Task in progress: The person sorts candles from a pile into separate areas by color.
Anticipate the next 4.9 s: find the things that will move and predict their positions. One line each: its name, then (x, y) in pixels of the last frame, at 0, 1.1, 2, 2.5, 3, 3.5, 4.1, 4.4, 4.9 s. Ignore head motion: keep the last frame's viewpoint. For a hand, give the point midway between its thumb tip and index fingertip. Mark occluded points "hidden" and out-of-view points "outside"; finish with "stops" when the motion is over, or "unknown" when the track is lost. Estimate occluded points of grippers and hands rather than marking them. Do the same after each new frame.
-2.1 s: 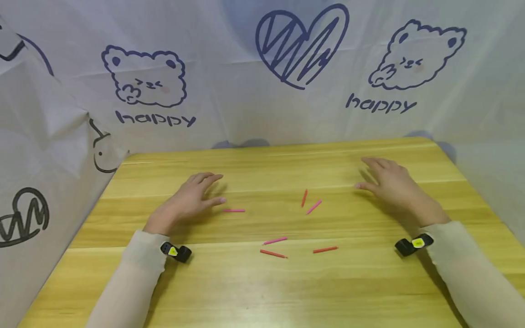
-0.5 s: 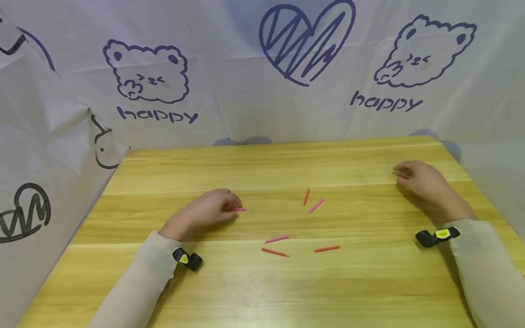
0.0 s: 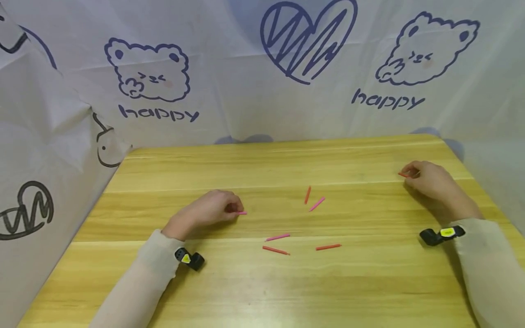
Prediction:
red candle: (407, 177) (410, 178) (399, 177) (388, 177) (373, 182) (359, 191) (348, 200) (346, 203) (343, 206)
left hand: (240, 212) (238, 213) (238, 213) (237, 213) (238, 213) (238, 212) (240, 212) (246, 210) (257, 212)
right hand: (394, 176) (401, 180) (387, 178) (378, 178) (366, 181) (352, 190) (341, 200) (338, 203) (336, 205)

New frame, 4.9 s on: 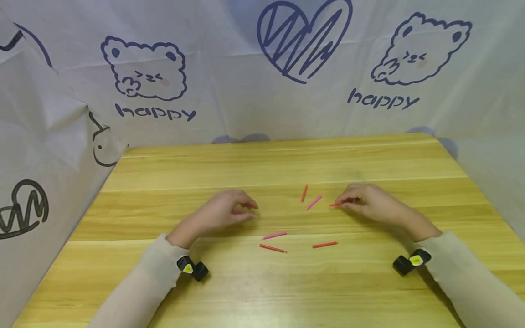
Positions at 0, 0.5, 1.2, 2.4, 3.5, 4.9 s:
pink candle: (276, 235) (276, 235) (276, 235) (276, 236) (270, 233) (247, 212)
left hand: (254, 210) (266, 219) (277, 229) (276, 234) (270, 231) (249, 211)

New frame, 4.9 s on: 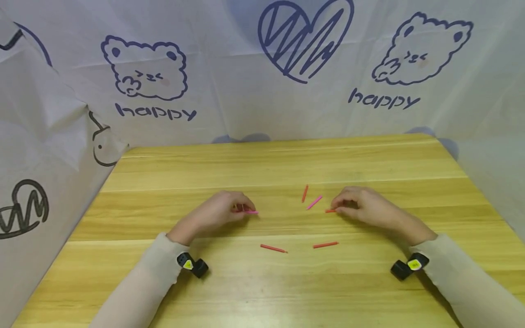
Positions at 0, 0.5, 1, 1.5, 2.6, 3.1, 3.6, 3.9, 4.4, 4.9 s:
pink candle: (248, 212) (243, 210) (237, 209) stops
red candle: (326, 245) (326, 245) (326, 245) (326, 245) (324, 245) (325, 242) (326, 242) (325, 242) (326, 240) (328, 231)
left hand: (250, 211) (245, 208) (242, 208) stops
right hand: (328, 208) (324, 213) (319, 223) (316, 232) (314, 241) (316, 240) (317, 239) (316, 239) (316, 239) (318, 232)

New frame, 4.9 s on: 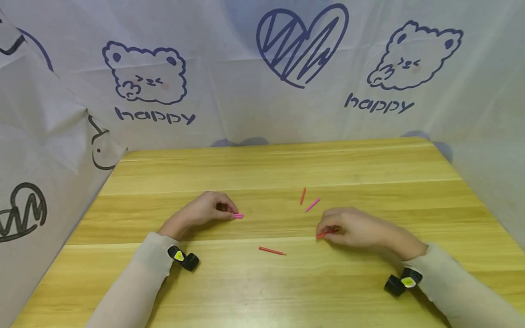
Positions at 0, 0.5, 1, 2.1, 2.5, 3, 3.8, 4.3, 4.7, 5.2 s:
red candle: (326, 233) (330, 223) (333, 215) (335, 207) stops
left hand: (237, 214) (237, 214) (237, 214) (240, 213) (240, 213) (247, 208) (269, 207) (276, 217) (279, 231) (278, 240)
right hand: (316, 234) (320, 225) (323, 216) (326, 207) stops

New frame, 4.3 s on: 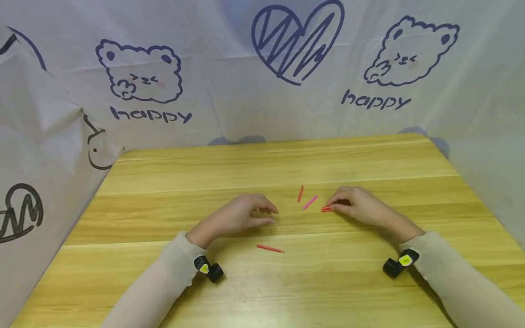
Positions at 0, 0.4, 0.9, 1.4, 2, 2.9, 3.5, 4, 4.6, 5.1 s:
red candle: (270, 249) (270, 249) (270, 249) (270, 249) (272, 250) (270, 246) (274, 237) (281, 221) (293, 204) (307, 199)
left hand: (273, 215) (276, 228) (276, 237) (273, 247) (270, 246) (269, 243) (274, 236) (281, 219) (292, 203) (307, 199)

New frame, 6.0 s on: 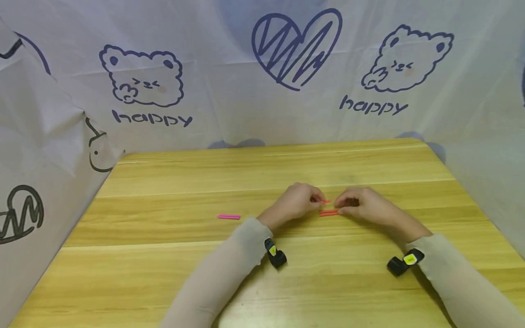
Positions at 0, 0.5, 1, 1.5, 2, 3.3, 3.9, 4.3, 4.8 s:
red candle: (321, 202) (327, 204) (331, 206) stops
pink candle: hidden hidden hidden hidden hidden (310, 207) (309, 208) (309, 205) (299, 203)
left hand: (319, 202) (325, 205) (328, 206) (327, 204) (316, 196) (306, 203) (307, 206) (308, 205) (296, 202)

